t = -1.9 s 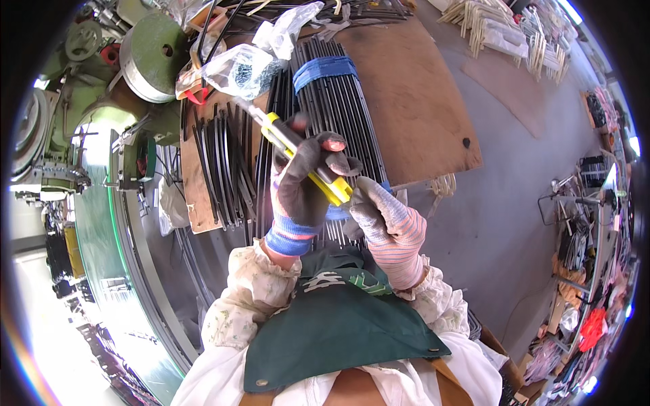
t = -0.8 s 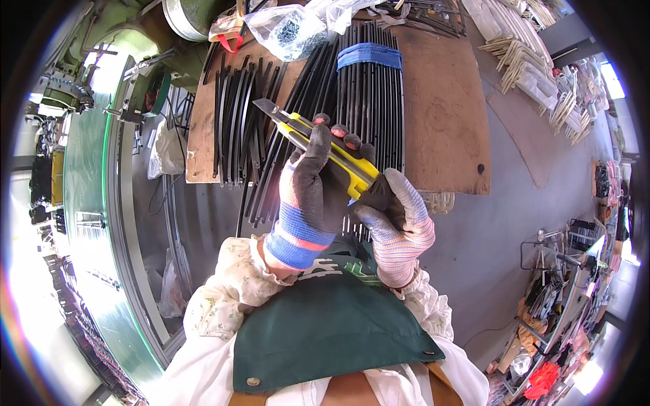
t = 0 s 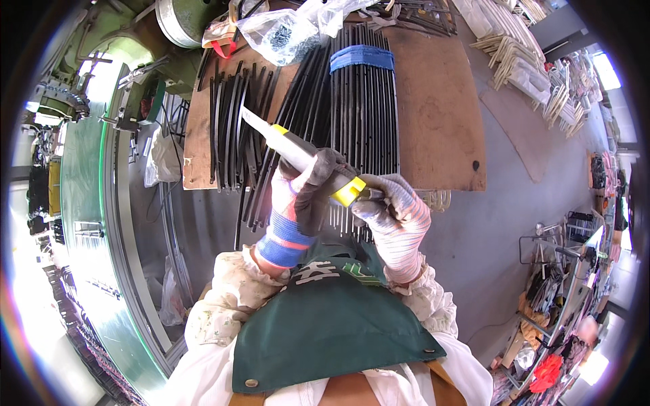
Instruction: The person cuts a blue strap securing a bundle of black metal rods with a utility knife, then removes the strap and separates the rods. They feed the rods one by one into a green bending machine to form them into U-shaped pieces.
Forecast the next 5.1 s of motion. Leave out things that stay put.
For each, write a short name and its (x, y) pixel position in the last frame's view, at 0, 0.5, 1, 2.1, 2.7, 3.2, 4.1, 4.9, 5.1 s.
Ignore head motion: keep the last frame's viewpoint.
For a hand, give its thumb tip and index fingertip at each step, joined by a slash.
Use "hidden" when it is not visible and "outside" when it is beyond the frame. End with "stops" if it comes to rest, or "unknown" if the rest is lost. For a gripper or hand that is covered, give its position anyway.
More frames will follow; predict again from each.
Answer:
yellow and black utility knife: (308, 159) (292, 170) (286, 166) (261, 156) (272, 170) (272, 178) (262, 188) (268, 191) (269, 188)
left hand: (320, 157)/(326, 155) (279, 149)/(276, 173) (283, 139)/(283, 172) (249, 166)/(256, 138) (267, 155)/(267, 167) (264, 157)/(260, 177) (225, 160)/(249, 180) (241, 162)/(245, 187) (242, 161)/(245, 184)
right hand: (350, 208)/(363, 181) (337, 214)/(359, 190) (334, 214)/(351, 188) (349, 215)/(360, 178) (330, 217)/(340, 186) (321, 220)/(336, 195) (318, 220)/(323, 189) (307, 230)/(318, 210) (309, 228)/(318, 209)

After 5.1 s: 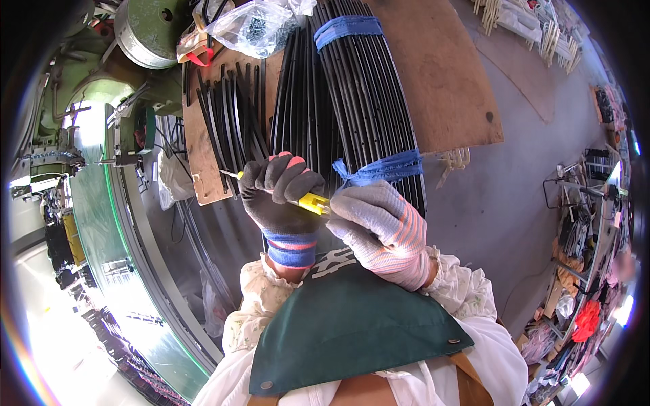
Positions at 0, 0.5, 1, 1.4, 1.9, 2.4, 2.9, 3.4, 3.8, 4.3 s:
yellow and black utility knife: (282, 191) (285, 190) (283, 185) (284, 198) (284, 206) (283, 210) (271, 210) (271, 208) (296, 204) (307, 253)
left hand: (247, 169)/(257, 191) (256, 161)/(269, 183) (256, 160)/(279, 171) (244, 167)/(262, 197) (239, 181)/(263, 218) (236, 185)/(259, 221) (232, 194)/(256, 225) (226, 198)/(267, 213) (321, 235)/(296, 199) (320, 268)/(317, 224)
right hand: (335, 223)/(340, 203) (343, 211)/(346, 188) (351, 202)/(350, 181) (346, 225)/(354, 195) (344, 238)/(354, 216) (342, 239)/(353, 220) (339, 228)/(339, 206) (323, 232)/(328, 202) (339, 210)/(331, 188) (353, 259)/(340, 240)

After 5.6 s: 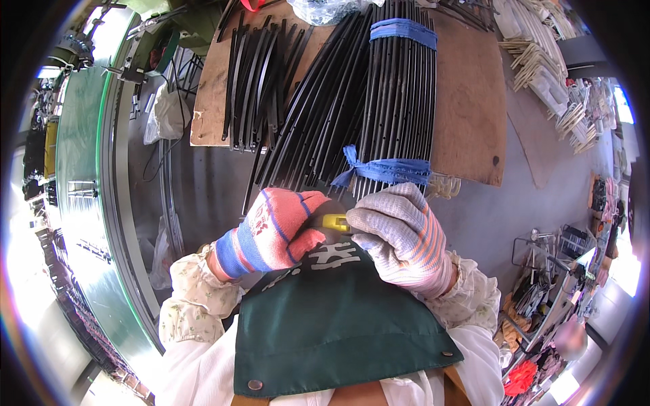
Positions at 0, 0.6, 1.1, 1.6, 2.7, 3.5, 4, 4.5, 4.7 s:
yellow and black utility knife: (320, 221) (318, 219) (321, 221) (319, 219) (304, 221) (317, 224) (322, 233) (299, 205) (300, 203)
left hand: (322, 237)/(335, 212) (327, 239)/(332, 192) (318, 245)/(332, 199) (318, 243)/(334, 198) (321, 191)/(332, 199) (328, 244)/(349, 214) (330, 252)/(344, 230) (333, 228)/(341, 182) (333, 230)/(346, 182)
right hand: (356, 235)/(359, 213) (357, 230)/(356, 213) (367, 223)/(366, 209) (362, 225)/(359, 213) (349, 205)/(339, 184) (360, 227)/(352, 198) (356, 239)/(344, 212) (364, 231)/(362, 195) (375, 228)/(379, 191)

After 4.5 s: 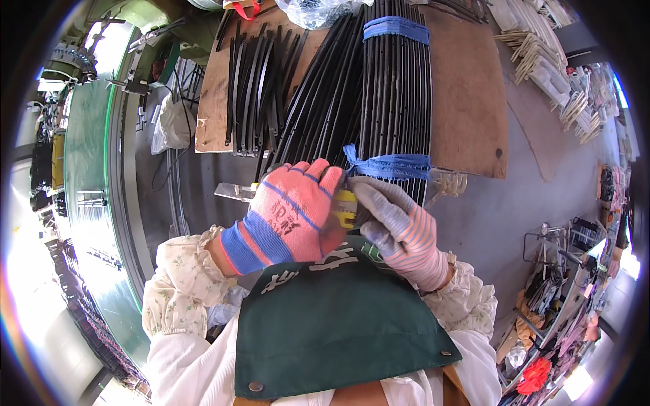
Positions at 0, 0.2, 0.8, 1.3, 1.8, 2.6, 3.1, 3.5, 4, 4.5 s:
yellow and black utility knife: (295, 201) (295, 200) (300, 203) (305, 199) (307, 200) (300, 195) (329, 154) (290, 155) (287, 168) (293, 177)
left hand: (331, 223)/(335, 177) (331, 226)/(339, 177) (318, 220)/(331, 193) (317, 223)/(334, 184) (320, 221)/(328, 195) (325, 213)/(333, 174) (343, 171)/(338, 120) (327, 176)/(324, 125) (323, 183)/(319, 138) (326, 198)/(321, 157)
right hand: (359, 225)/(354, 187) (371, 221)/(372, 183) (371, 215)/(370, 193) (366, 223)/(374, 200) (364, 227)/(374, 202) (359, 198)/(353, 178) (357, 164)/(350, 141) (365, 171)/(365, 150) (348, 171)/(346, 146) (349, 181)/(345, 155)

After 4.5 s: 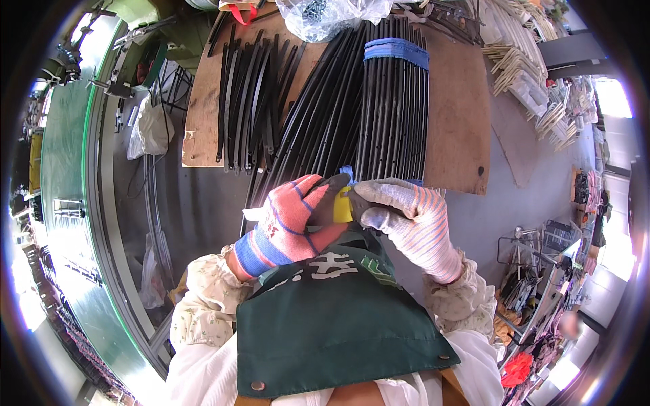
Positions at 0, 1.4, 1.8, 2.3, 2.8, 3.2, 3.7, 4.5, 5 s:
yellow and black utility knife: (308, 209) (313, 213) (313, 219) (314, 227) (326, 225) (322, 238) (336, 237) (324, 229) (292, 178)
left hand: (337, 228)/(335, 189) (338, 228)/(346, 183) (338, 234)/(348, 190) (338, 246)/(343, 206) (341, 231)/(352, 220) (329, 219)/(339, 216) (329, 246)/(357, 211) (331, 216)/(340, 178) (262, 148)/(297, 137)
right hand: (364, 215)/(363, 191) (365, 219)/(361, 188) (365, 226)/(363, 193) (368, 227)/(360, 203) (365, 229)/(356, 204) (363, 233)/(355, 207) (364, 244)/(365, 214) (346, 228)/(344, 203) (347, 207)/(346, 179)

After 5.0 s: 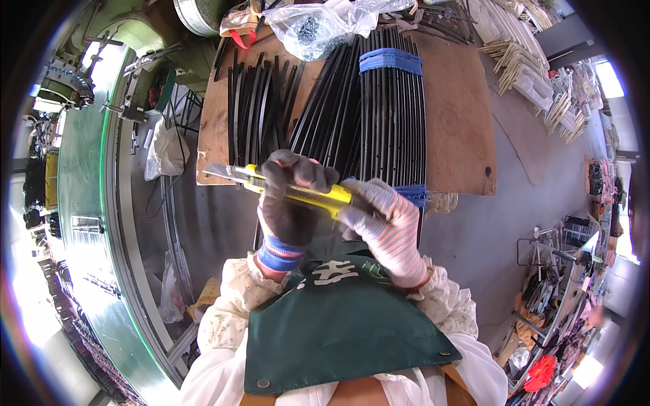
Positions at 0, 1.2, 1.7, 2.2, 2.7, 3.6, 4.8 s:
yellow and black utility knife: (289, 189) (294, 184) (304, 166) (337, 134) (398, 146) (476, 151) (431, 99)
left hand: (261, 163)/(291, 151) (278, 149)/(296, 159) (284, 130)/(304, 139) (344, 112)/(360, 124) (398, 105)/(403, 106) (460, 145)/(468, 123) (385, 80)/(381, 65)
right hand: (343, 214)/(341, 188) (346, 224)/(354, 186) (376, 209)/(357, 160) (427, 141)/(366, 124) (458, 167)/(409, 161) (458, 164)/(460, 151) (432, 89)/(423, 87)

